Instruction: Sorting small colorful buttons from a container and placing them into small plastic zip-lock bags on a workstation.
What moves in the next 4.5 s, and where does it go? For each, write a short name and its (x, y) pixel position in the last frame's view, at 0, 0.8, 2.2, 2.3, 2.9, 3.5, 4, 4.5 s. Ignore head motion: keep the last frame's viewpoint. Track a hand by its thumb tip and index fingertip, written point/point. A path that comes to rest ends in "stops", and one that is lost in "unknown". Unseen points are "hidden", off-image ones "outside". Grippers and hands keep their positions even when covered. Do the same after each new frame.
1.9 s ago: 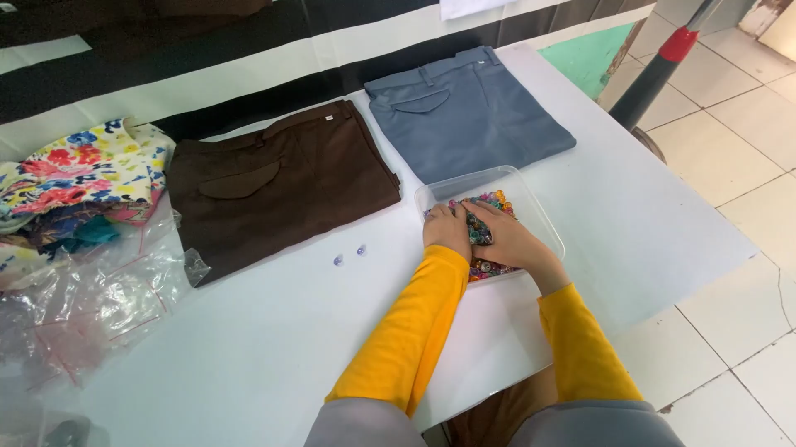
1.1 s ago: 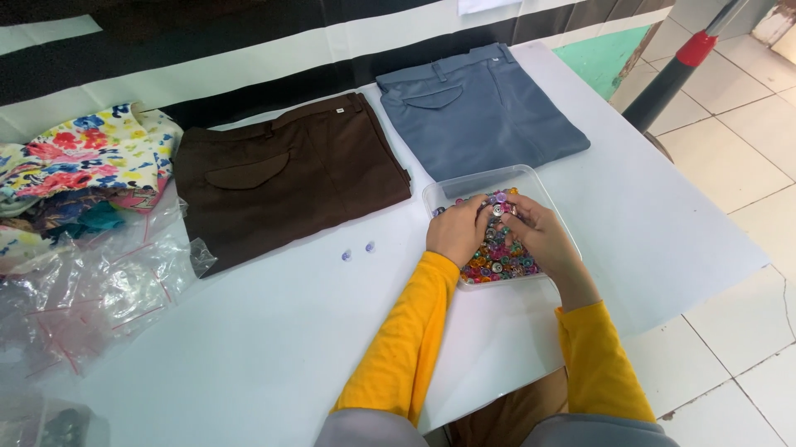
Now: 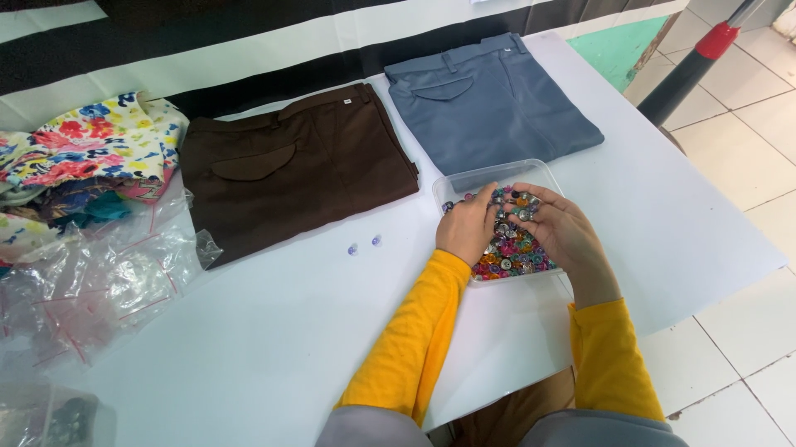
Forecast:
purple button: hidden hidden hidden (318, 264) (289, 267) (295, 266) stops
purple button: hidden hidden (403, 247) (359, 260) (323, 260) stops
left hand: (495, 211)/(494, 185) (500, 205)/(501, 174) (349, 254)/(339, 235) (324, 271)/(318, 259) (300, 272)/(293, 263) (300, 272)/(301, 266) stops
right hand: (535, 220)/(515, 188) (526, 197)/(515, 179) (408, 249)/(398, 244) (367, 267)/(354, 262) (323, 263)/(320, 260) stops

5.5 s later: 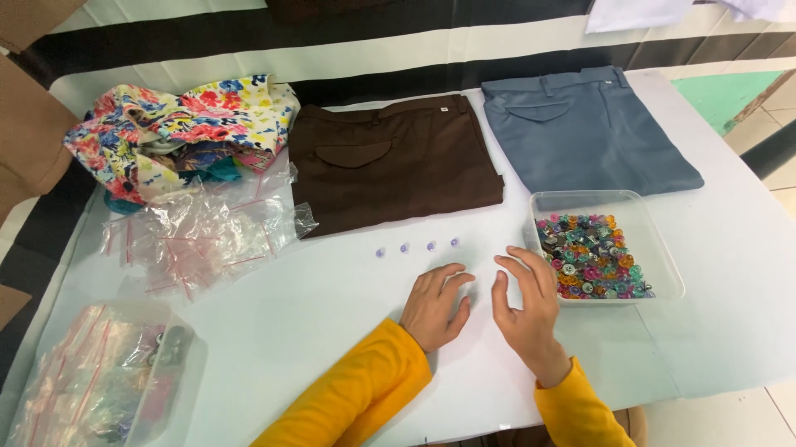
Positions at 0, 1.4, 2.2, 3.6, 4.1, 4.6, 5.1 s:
purple button: hidden hidden hidden (581, 234) (583, 230) (537, 260) (429, 259)
purple button: hidden hidden hidden hidden (596, 232) (597, 224) (449, 267)
left hand: (465, 299)/(471, 278) (578, 258)/(567, 239) (582, 249)/(590, 244) (576, 238)/(586, 234) (588, 239)/(590, 227) (537, 265)/(541, 258) (430, 270)/(430, 255)
right hand: (502, 271)/(496, 260) (590, 246)/(583, 229) (598, 247)/(584, 230) (605, 252)/(590, 232) (596, 236)/(596, 222) (594, 227)/(595, 220) (450, 271)/(447, 264)

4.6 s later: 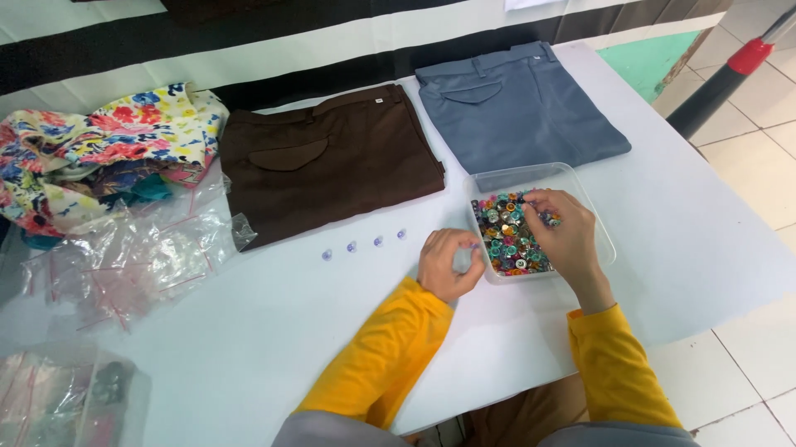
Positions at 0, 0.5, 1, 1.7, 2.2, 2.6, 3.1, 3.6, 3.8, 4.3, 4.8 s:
purple button: (475, 246) (376, 258) (381, 260) stops
purple button: (527, 202) (392, 264) (403, 253) stops
left hand: (476, 250)/(478, 243) (378, 269)/(376, 254) (382, 265)/(384, 257) (375, 267)/(372, 248) (484, 271)/(493, 248) (512, 277)/(515, 211) (505, 252)/(507, 225) (514, 237)/(510, 206) (520, 233)/(516, 202) (527, 227)/(526, 213) (529, 228)/(524, 224)
right hand: (524, 206)/(524, 200) (392, 268)/(387, 262) (402, 256)/(402, 248) (405, 264)/(404, 253) (512, 239)/(515, 213) (502, 280)/(505, 222) (515, 256)/(512, 223) (535, 228)/(524, 207) (540, 228)/(531, 210) (548, 236)/(534, 205) (550, 237)/(532, 205)

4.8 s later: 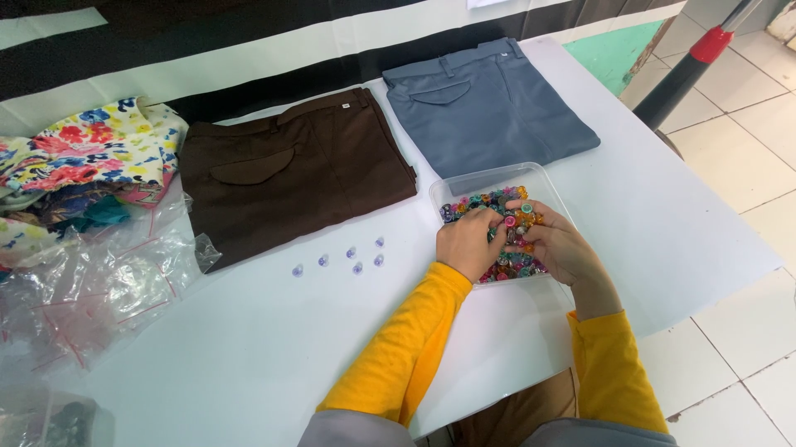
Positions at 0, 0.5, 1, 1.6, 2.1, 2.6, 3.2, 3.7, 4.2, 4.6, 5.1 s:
purple button: hidden hidden hidden hidden hidden (497, 218) (393, 243) (290, 286) (300, 286) stops
purple button: hidden hidden hidden hidden hidden (506, 221) (448, 230) (331, 278) stops
left hand: (504, 228)/(499, 224) (494, 215)/(490, 208) (494, 216)/(492, 210) (495, 216)/(492, 211) (496, 216)/(493, 208) (504, 231)/(499, 213) (391, 248)/(397, 240) (291, 293)/(294, 282) (306, 293)/(306, 284) stops
right hand: (524, 238)/(505, 205) (523, 221)/(508, 201) (523, 212)/(508, 207) (530, 214)/(518, 198) (522, 210)/(507, 208) (505, 224)/(495, 215) (451, 233)/(452, 214) (332, 282)/(329, 277) (328, 283)/(327, 277) (329, 284)/(326, 276) (350, 272)/(350, 257)

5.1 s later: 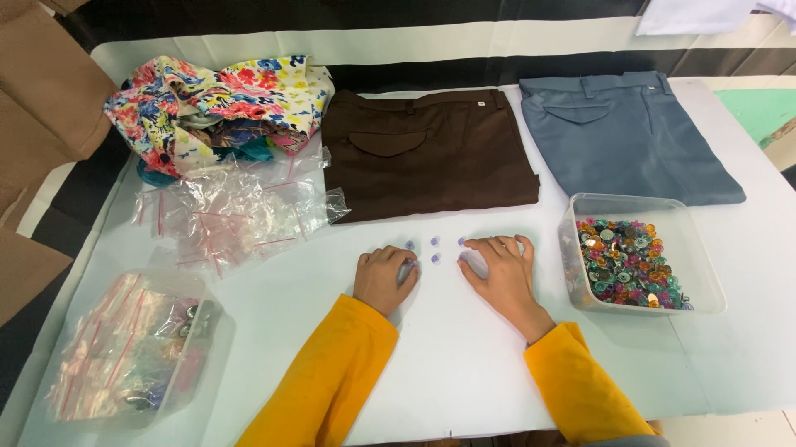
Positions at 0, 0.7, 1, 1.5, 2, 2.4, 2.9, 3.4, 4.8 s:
left hand: (415, 269)/(412, 259) (417, 272)/(410, 255) (416, 271)/(410, 254) (421, 272)/(416, 250) (598, 304)/(595, 288) (601, 283)/(595, 285) (604, 284)/(596, 267) (617, 270)/(606, 258) (630, 264)/(619, 258)
right hand: (463, 259)/(466, 245) (485, 258)/(488, 243) (492, 257)/(494, 249) (504, 258)/(505, 245) (601, 280)/(624, 246) (610, 304)/(612, 274) (604, 295)/(603, 251) (643, 266)/(630, 245) (649, 266)/(633, 246)

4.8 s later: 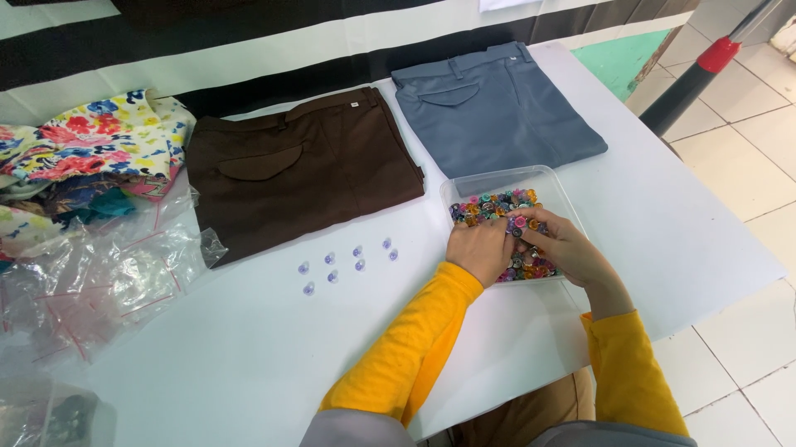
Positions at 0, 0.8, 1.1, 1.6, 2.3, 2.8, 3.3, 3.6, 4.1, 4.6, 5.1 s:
purple button: hidden hidden hidden (430, 245) (271, 299) (284, 299) stops
purple button: hidden hidden (519, 222) (508, 219) (279, 275) (283, 277) (282, 277) (279, 278) stops
small clear zip-lock bag: (209, 247) (209, 247) (209, 247) (209, 247) (209, 247) (209, 247) (209, 247) (209, 247) (209, 247) (224, 260) (258, 272)
left hand: (511, 235)/(504, 231) (505, 230)/(503, 230) (507, 222)/(506, 227) (433, 248)/(437, 238) (280, 305)/(278, 296) (292, 305)/(288, 297) (292, 306)/(284, 289) (230, 317)/(227, 305) (201, 314)/(198, 290) (213, 303)/(202, 279) (249, 293)/(228, 282)
right hand: (524, 235)/(508, 219) (533, 215)/(526, 220) (522, 222)/(508, 233) (507, 221)/(499, 213) (286, 276)/(276, 271) (292, 281)/(284, 273) (295, 279)/(277, 265) (249, 312)/(236, 302) (213, 310)/(205, 284) (223, 305)/(202, 278) (287, 296)/(295, 261)

